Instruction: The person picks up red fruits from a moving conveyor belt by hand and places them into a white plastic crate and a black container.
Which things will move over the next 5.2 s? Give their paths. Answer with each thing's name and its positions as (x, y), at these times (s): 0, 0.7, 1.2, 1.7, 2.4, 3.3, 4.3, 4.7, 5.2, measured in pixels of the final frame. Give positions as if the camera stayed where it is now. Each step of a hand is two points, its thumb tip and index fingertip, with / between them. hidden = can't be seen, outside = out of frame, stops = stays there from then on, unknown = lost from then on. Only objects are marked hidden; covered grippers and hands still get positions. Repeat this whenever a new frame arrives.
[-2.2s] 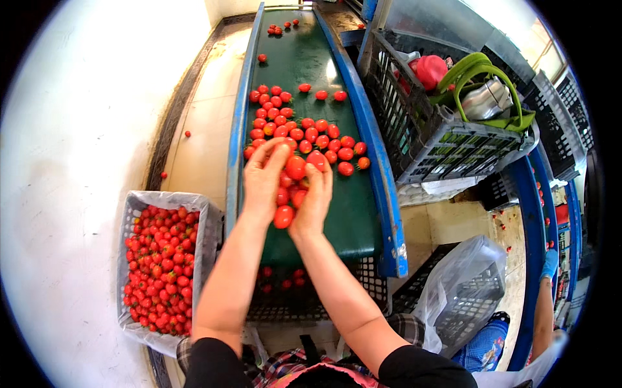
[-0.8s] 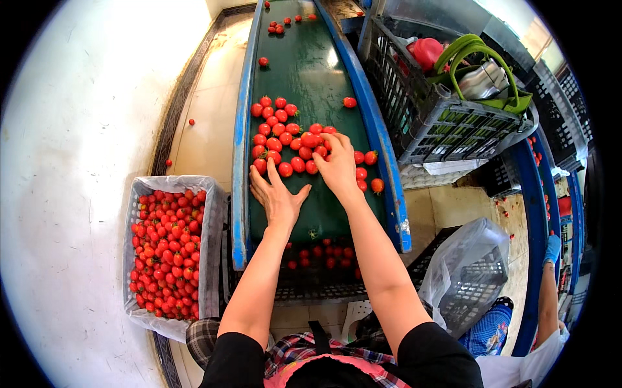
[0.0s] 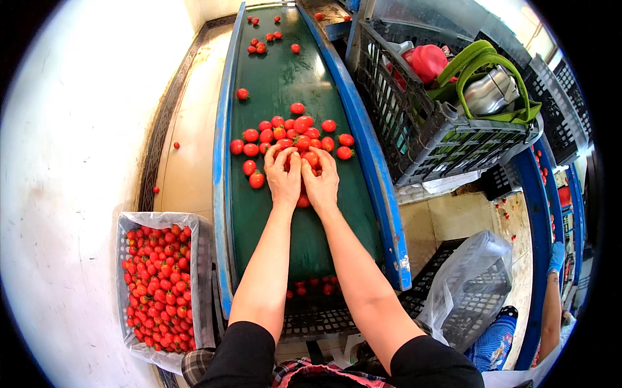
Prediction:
handful of red tomatoes: (302, 163) (150, 244) hidden hidden hidden hidden hidden hidden hidden
handful of red tomatoes: hidden (292, 190) (292, 190) (292, 190) (314, 181) hidden hidden hidden hidden
handful of red tomatoes: hidden hidden hidden hidden (283, 130) (283, 130) (322, 179) (310, 175) hidden
left hand: (297, 156)/(292, 150) (129, 216)/(136, 204) (188, 246)/(180, 231) (300, 225)/(257, 195) (312, 155)/(305, 144) (187, 288)/(174, 270) (337, 203)/(305, 163) (316, 173)/(294, 151) (135, 258)/(126, 252)
right hand: (303, 162)/(314, 149) (156, 222)/(154, 210) (320, 160)/(315, 139) (334, 268)/(345, 231) (328, 149)/(319, 146) (324, 230)/(323, 213) (321, 154)/(315, 150) (294, 151)/(273, 151) (322, 217)/(336, 189)

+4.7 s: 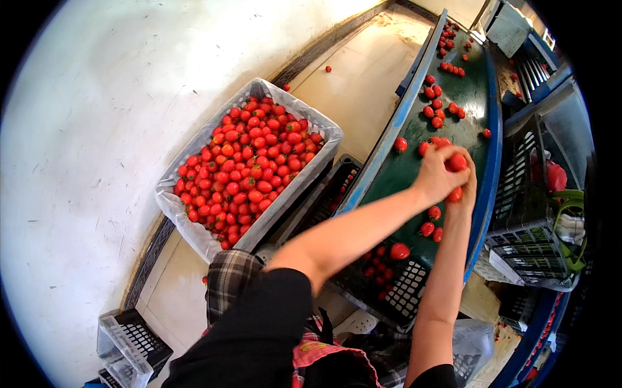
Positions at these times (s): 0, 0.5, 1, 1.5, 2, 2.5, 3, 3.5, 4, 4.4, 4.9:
handful of red tomatoes: (438, 105) (438, 105) (438, 105) (438, 105) (431, 160) (442, 176) (283, 148) hidden hidden hidden hidden
single red tomato: hidden hidden hidden hidden hidden hidden hidden (268, 182) (348, 228) (355, 261) hidden
left hand: (463, 174)/(459, 150) (242, 126)/(234, 116) (271, 140)/(265, 135) (353, 205)/(363, 186) (406, 187)/(406, 131) (424, 191)/(430, 160) (277, 155)/(279, 123) (257, 140)/(286, 151) (362, 207)/(373, 202) (369, 258)/(381, 240) (403, 199)/(398, 154)
right hand: (461, 151)/(448, 139) (438, 206)/(458, 195) (425, 218)/(429, 222) (389, 202)/(397, 186) (423, 183)/(458, 161) (426, 189)/(435, 164) (285, 134)/(301, 116) (387, 251)/(390, 235) (415, 250)/(412, 237) (429, 244)/(435, 231) (434, 221)/(470, 219)

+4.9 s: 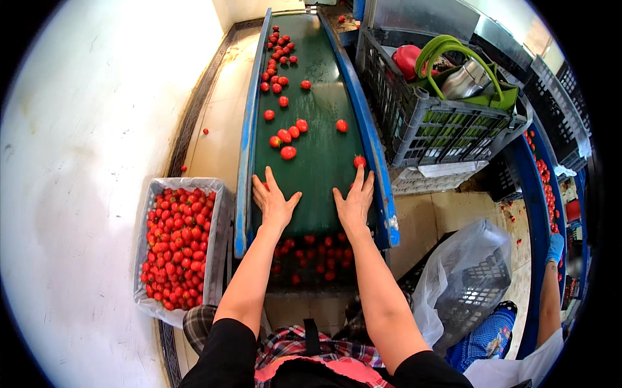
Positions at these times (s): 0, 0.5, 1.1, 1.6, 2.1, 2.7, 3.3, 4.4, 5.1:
small handful of red tomatoes: hidden (300, 149) (292, 175) (298, 190) (231, 242) hidden hidden hidden hidden
handful of red and orange tomatoes: hidden (320, 141) (307, 157) (325, 173) (279, 220) hidden hidden hidden hidden
handful of red tomatoes: hidden hidden hidden (282, 142) (282, 142) (282, 142) (285, 154) (300, 163) (149, 258)
left hand: (297, 194)/(264, 167) (311, 161)/(302, 131) (300, 178)/(292, 163) (305, 192)/(300, 176) (210, 224)/(220, 215) (198, 242)/(180, 228) (297, 167)/(269, 138) (289, 150)/(294, 145) (152, 249)/(144, 244)
right hand: (336, 190)/(362, 164) (322, 155)/(322, 132) (307, 165)/(305, 144) (321, 156)/(317, 159) (287, 199)/(266, 201) (281, 220)/(294, 200) (302, 165)/(309, 137) (305, 151)/(305, 145) (232, 218)/(242, 189)

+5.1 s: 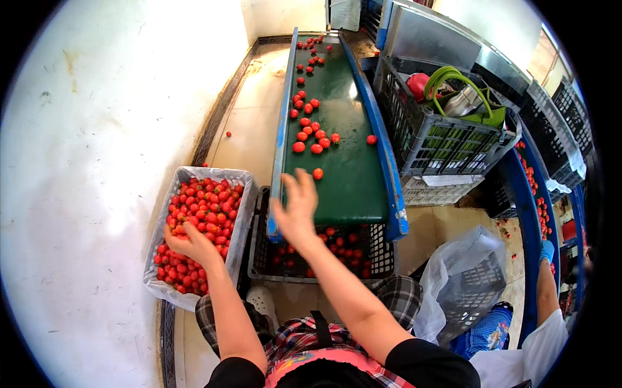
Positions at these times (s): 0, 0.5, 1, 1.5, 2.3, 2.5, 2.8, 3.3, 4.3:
handful of red tomatoes: (313, 139) (313, 139) (313, 151) (331, 163) (189, 226) hidden hidden hidden hidden
handful of red tomatoes: hidden hidden (305, 130) (305, 130) (305, 130) (305, 130) (305, 130) (305, 130) (331, 206)
left hand: (189, 220)/(179, 217) (315, 177)/(293, 146) (316, 161)/(319, 138) (323, 158)/(325, 151) (161, 216)/(155, 218) (227, 205)/(216, 194) (335, 204)/(323, 180) (322, 201)/(305, 177) (325, 179)/(324, 186)
right hand: (274, 200)/(288, 176) (323, 173)/(339, 144) (321, 167)/(325, 147) (334, 164)/(343, 159) (226, 217)/(240, 183) (347, 212)/(368, 186) (360, 201)/(371, 183) (366, 200)/(368, 192) (330, 184)/(320, 192)

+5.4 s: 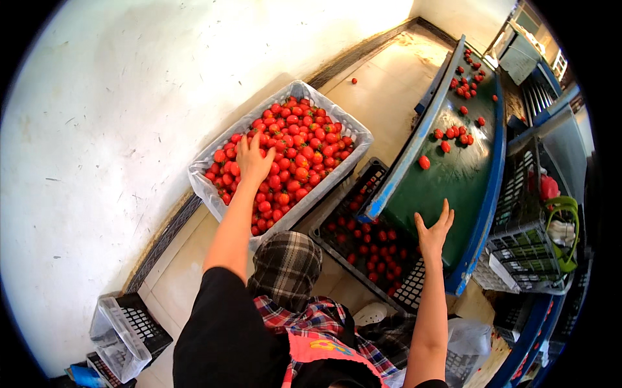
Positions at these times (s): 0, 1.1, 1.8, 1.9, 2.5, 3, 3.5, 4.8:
handful of red tomatoes: (451, 138) (451, 138) (450, 174) (444, 186) (425, 206) hidden hidden hidden
handful of red tomatoes: hidden hidden hidden hidden hidden (455, 118) (455, 118) (448, 139)
left hand: (273, 151)/(261, 137) (397, 180)/(401, 153) (437, 195)/(443, 163) (429, 206)/(437, 175) (420, 218)/(425, 192) (270, 151)/(258, 121) (437, 183)/(430, 149) (453, 157)/(446, 139)
right hand: (418, 213)/(445, 198) (429, 170)/(462, 164) (442, 194)/(451, 162) (436, 205)/(445, 173) (419, 205)/(424, 189) (378, 183)/(399, 155) (420, 253)/(440, 233) (415, 262)/(430, 247)

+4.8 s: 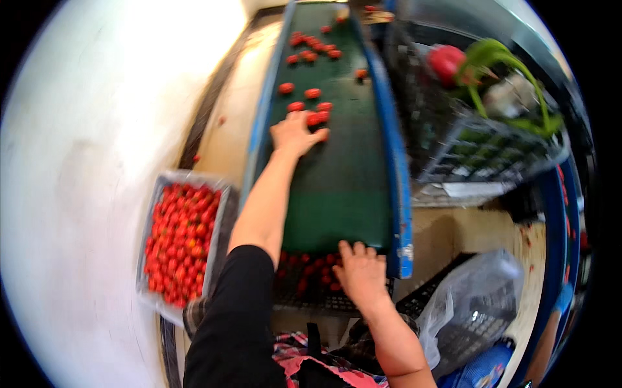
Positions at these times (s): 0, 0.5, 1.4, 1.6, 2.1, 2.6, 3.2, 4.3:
handful of red tomatoes: (311, 116) (336, 132) (313, 154) (315, 161) (336, 185) (333, 152) (170, 221) hidden
single red tomato: hidden hidden (295, 122) (295, 122) (295, 122) (295, 122) (295, 122) (322, 142)
orange tomato: (361, 74) (361, 74) (361, 74) (361, 74) (361, 74) (361, 74) (361, 74) (357, 150)
left hand: (326, 130)/(310, 117) (351, 156)/(346, 137) (311, 178)/(298, 158) (322, 185)/(311, 175) (322, 203)/(313, 187) (329, 155)/(316, 137) (146, 203)/(132, 198) (336, 141)/(313, 118)
right hand: (340, 269)/(349, 244) (354, 255)/(358, 236) (318, 158)/(329, 111) (318, 158)/(316, 135) (341, 172)/(350, 161) (336, 156)/(330, 141) (264, 211)/(291, 163) (353, 155)/(366, 135)

